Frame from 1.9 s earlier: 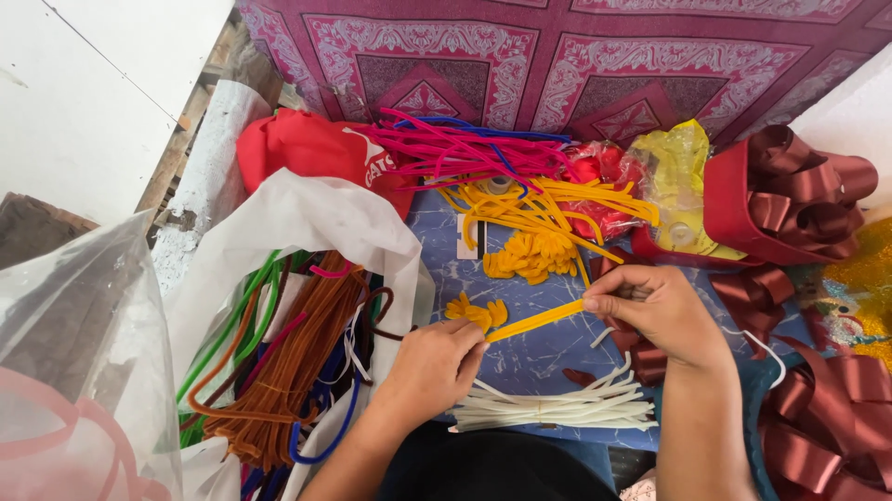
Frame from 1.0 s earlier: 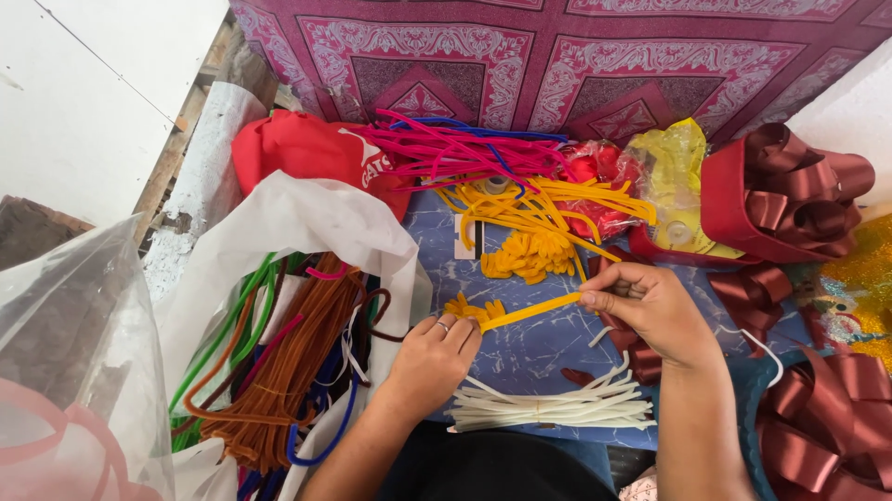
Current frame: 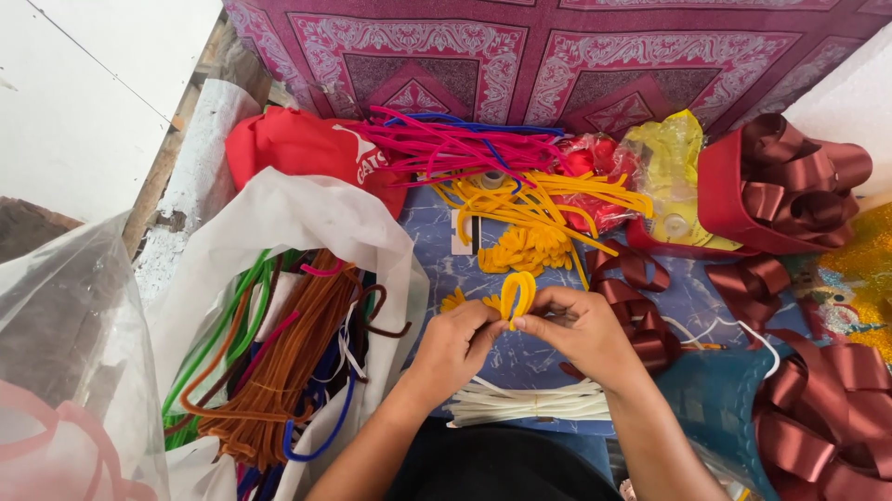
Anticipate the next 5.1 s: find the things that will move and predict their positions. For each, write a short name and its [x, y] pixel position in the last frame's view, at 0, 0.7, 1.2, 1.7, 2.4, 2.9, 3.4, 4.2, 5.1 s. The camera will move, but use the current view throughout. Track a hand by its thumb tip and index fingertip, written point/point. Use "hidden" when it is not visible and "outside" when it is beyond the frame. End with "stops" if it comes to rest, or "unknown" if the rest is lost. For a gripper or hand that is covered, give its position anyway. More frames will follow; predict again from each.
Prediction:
yellow pipe cleaner: [517, 298] [515, 300] [513, 307] [512, 315] [497, 295] [498, 293] [516, 317] [544, 335] [528, 343]
left hand: [505, 320]/[501, 327] [504, 319]/[503, 337] [507, 328]/[507, 347] [498, 339]/[494, 350] [502, 315]/[512, 332] [504, 319]/[509, 334] [519, 351]/[504, 365] [521, 356]/[518, 373] [505, 351]/[500, 354]
right hand: [513, 322]/[515, 316] [501, 319]/[504, 305] [531, 291]/[518, 293] [532, 302]/[524, 303] [518, 305]/[512, 307] [513, 313]/[511, 299] [518, 342]/[511, 329] [533, 349]/[527, 346] [549, 338]/[543, 336]

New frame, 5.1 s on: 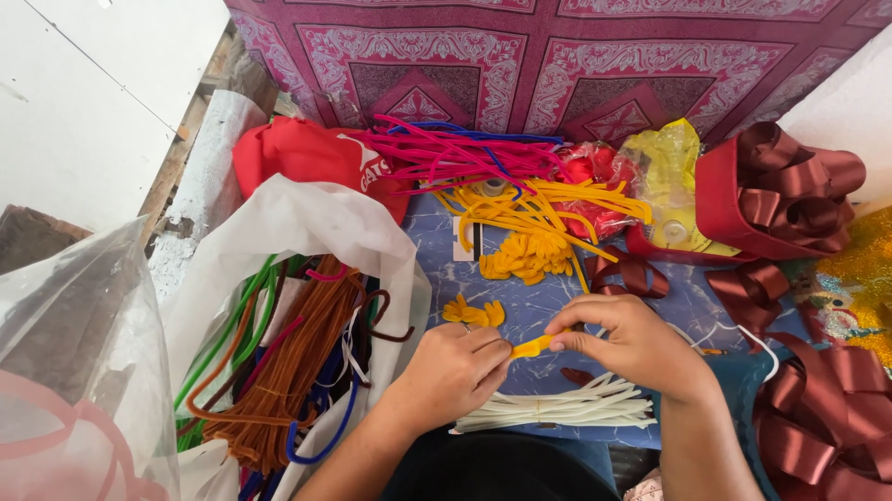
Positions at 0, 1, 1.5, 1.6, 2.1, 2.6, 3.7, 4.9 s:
yellow pipe cleaner: [531, 347] [520, 328] [510, 306] [507, 309] [518, 333] [509, 308] [505, 328] [497, 335]
left hand: [508, 354]/[503, 357] [513, 338]/[493, 358] [507, 320]/[511, 341] [509, 321]/[507, 347] [526, 347]/[516, 367] [505, 316]/[510, 338] [504, 326]/[507, 315] [501, 341]/[504, 329]
right hand: [551, 341]/[545, 339] [540, 353]/[544, 350] [512, 318]/[517, 314] [513, 323]/[515, 313] [526, 334]/[525, 325] [521, 315]/[518, 303] [522, 333]/[515, 334] [527, 335]/[516, 332]

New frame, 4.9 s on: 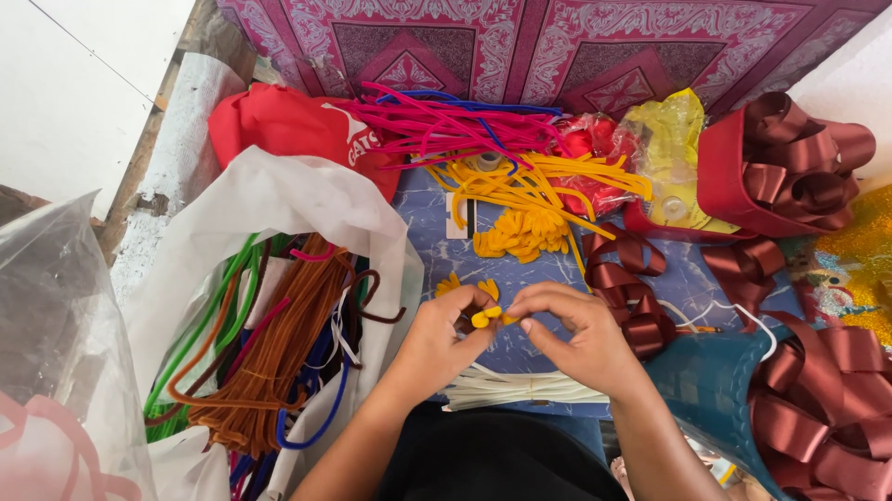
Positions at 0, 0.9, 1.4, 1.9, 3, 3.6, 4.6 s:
yellow pipe cleaner: [491, 317] [483, 324] [480, 322] [478, 323] [485, 344] [476, 339] [488, 314]
left hand: [495, 323]/[498, 311] [494, 330]/[502, 331] [488, 329]/[481, 337] [490, 324]/[478, 324] [492, 336]/[485, 330] [476, 356]/[455, 347] [479, 305]/[482, 298]
right hand: [521, 317]/[511, 314] [512, 326]/[515, 351] [503, 340]/[490, 319] [499, 328]/[501, 330] [502, 331]/[500, 336] [488, 337]/[487, 322] [500, 316]/[495, 315]

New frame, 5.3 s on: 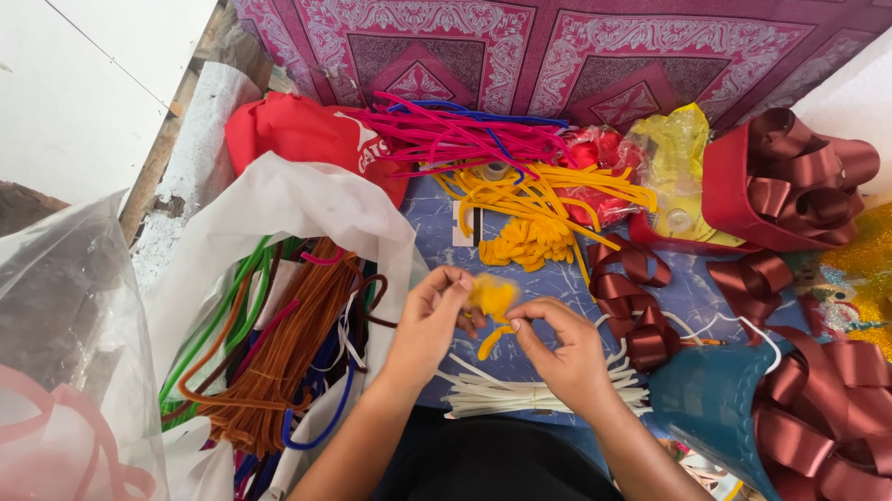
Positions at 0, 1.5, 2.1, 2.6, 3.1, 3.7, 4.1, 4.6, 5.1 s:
yellow pipe cleaner: [493, 313] [503, 293] [499, 299] [493, 297] [493, 308] [496, 336] [493, 315] [491, 325] [503, 331]
left hand: [467, 280]/[477, 291] [498, 309]/[502, 308] [492, 311]/[495, 316] [495, 314]/[489, 327] [504, 336]/[496, 340] [502, 348]/[480, 340] [494, 336]/[473, 338] [487, 338]/[467, 336] [495, 344]/[484, 347]
right hand: [516, 320]/[508, 318] [524, 313]/[509, 305] [520, 319]/[509, 313] [514, 332]/[512, 320] [518, 343]/[511, 335] [508, 345]/[502, 350] [511, 345]/[508, 342] [502, 354]/[505, 380] [519, 339]/[514, 332]

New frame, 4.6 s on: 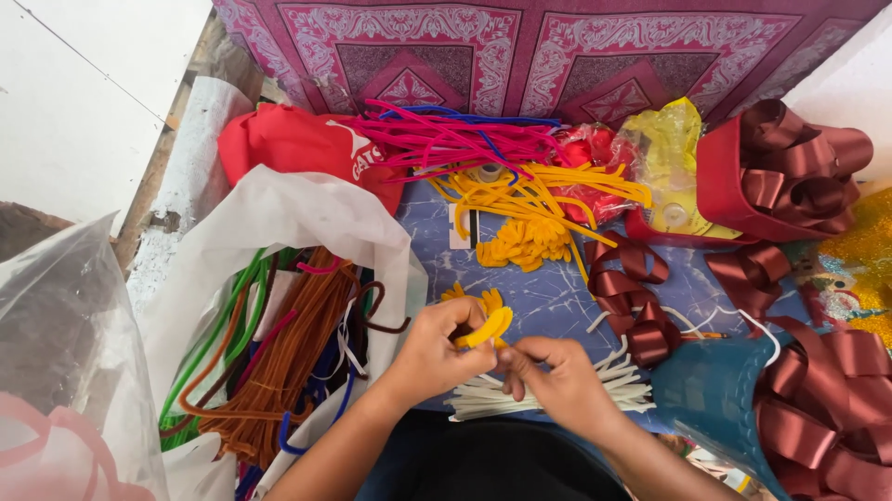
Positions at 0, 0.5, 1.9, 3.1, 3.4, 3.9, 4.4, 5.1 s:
yellow pipe cleaner: [488, 328] [499, 334] [502, 331] [507, 336] [504, 333] [509, 337] [508, 341] [509, 348]
left hand: [485, 342]/[464, 341] [492, 347]/[482, 351] [507, 340]/[504, 343] [510, 335]/[501, 339] [506, 332]/[495, 341] [510, 335]/[503, 345] [513, 348]/[505, 357] [509, 363]/[491, 366]
right hand: [500, 358]/[504, 383] [515, 342]/[510, 335] [521, 342]/[515, 333] [528, 343]/[524, 347] [521, 359]/[519, 337] [524, 348]/[524, 341] [527, 350]/[526, 346] [521, 360]/[528, 364]

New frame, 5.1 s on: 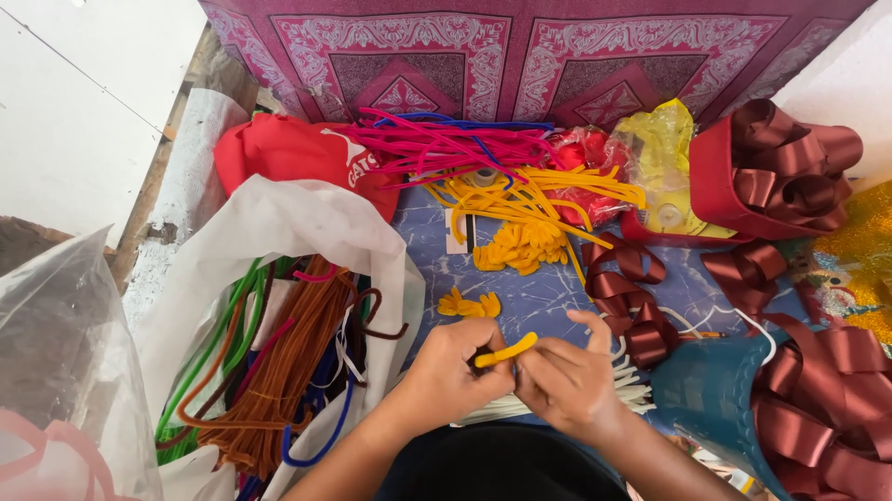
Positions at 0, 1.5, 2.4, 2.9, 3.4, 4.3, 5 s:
yellow pipe cleaner: [506, 351] [497, 315] [492, 307] [503, 313] [503, 312] [504, 322] [499, 324]
left hand: [506, 365]/[488, 368] [501, 306]/[497, 324] [498, 299]/[491, 317] [508, 304]/[498, 325] [511, 305]/[498, 327] [504, 327]/[493, 336] [499, 320]/[493, 330]
right hand: [518, 362]/[525, 366] [524, 318]/[526, 345] [551, 321]/[534, 310] [533, 324]/[541, 320] [537, 326]/[540, 319] [525, 338]/[521, 327] [516, 343]/[521, 327]

